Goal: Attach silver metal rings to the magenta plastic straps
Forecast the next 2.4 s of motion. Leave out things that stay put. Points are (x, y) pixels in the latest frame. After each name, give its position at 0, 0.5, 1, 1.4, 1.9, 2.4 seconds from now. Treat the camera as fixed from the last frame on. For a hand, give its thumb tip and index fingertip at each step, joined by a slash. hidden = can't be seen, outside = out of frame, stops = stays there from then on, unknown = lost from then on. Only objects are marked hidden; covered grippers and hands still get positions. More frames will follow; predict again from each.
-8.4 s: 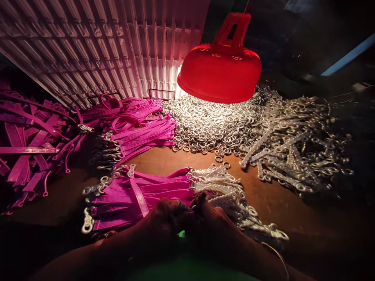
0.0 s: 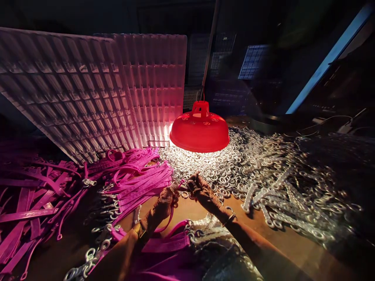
magenta plastic strap: hidden (171, 223) (173, 224) (175, 225) (183, 251) (199, 275)
silver metal ring: (183, 186) (186, 188) (185, 190) (185, 195) hidden hidden
right hand: (189, 181)/(193, 187) (190, 184)/(191, 191) (189, 187)/(187, 191) (185, 188)/(189, 194) (192, 257)/(190, 234) outside

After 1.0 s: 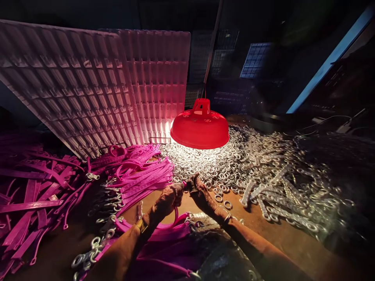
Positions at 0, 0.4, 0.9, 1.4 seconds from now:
magenta plastic strap: (175, 215) (177, 216) (185, 238) (200, 259)
left hand: (183, 185)/(179, 194) (191, 192)/(188, 200) (199, 225)/(191, 236) (211, 274)/outside
right hand: (190, 181)/(188, 185) (186, 182)/(190, 188) (193, 243)/(192, 223) (208, 279)/(200, 280)

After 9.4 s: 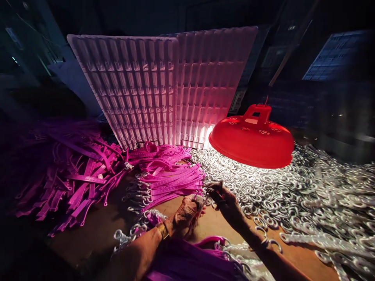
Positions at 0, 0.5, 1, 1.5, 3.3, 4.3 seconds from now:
magenta plastic strap: (194, 219) (195, 229) (196, 234) (189, 232) outside (184, 242)
silver metal ring: (206, 188) (213, 195) (210, 201) (214, 200) hidden hidden
left hand: (201, 197)/(203, 203) (207, 198)/(201, 206) (210, 204)/(200, 211) (217, 205)/(208, 212) outside (175, 258)/(175, 253)
right hand: (212, 190)/(211, 191) (217, 195)/(214, 200) (216, 201)/(215, 206) (214, 212)/(212, 210) outside (310, 263)/(296, 243)

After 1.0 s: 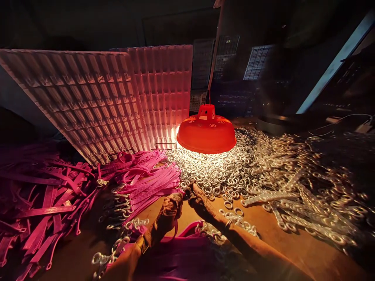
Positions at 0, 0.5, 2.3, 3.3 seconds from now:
magenta plastic strap: (175, 226) (167, 225) outside (167, 238)
left hand: (182, 195)/(177, 204) (186, 194)/(181, 202) outside (159, 256)/(160, 252)
right hand: (189, 191)/(189, 196) (185, 201)/(185, 199) outside (257, 215)/(248, 204)

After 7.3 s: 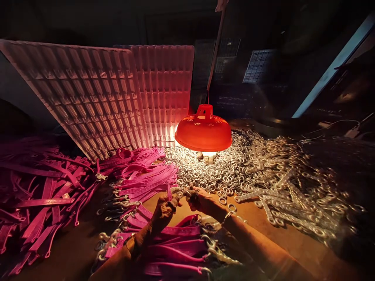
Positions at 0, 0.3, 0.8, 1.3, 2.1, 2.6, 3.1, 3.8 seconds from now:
magenta plastic strap: (169, 191) (175, 201) (173, 192) (174, 197) (176, 205) (167, 216) (197, 254) (190, 254)
silver metal ring: hidden hidden (184, 194) (188, 177) (187, 186) (182, 186) hidden hidden
left hand: (183, 199)/(183, 199) (187, 200)/(189, 206) (186, 197)/(182, 206) unknown

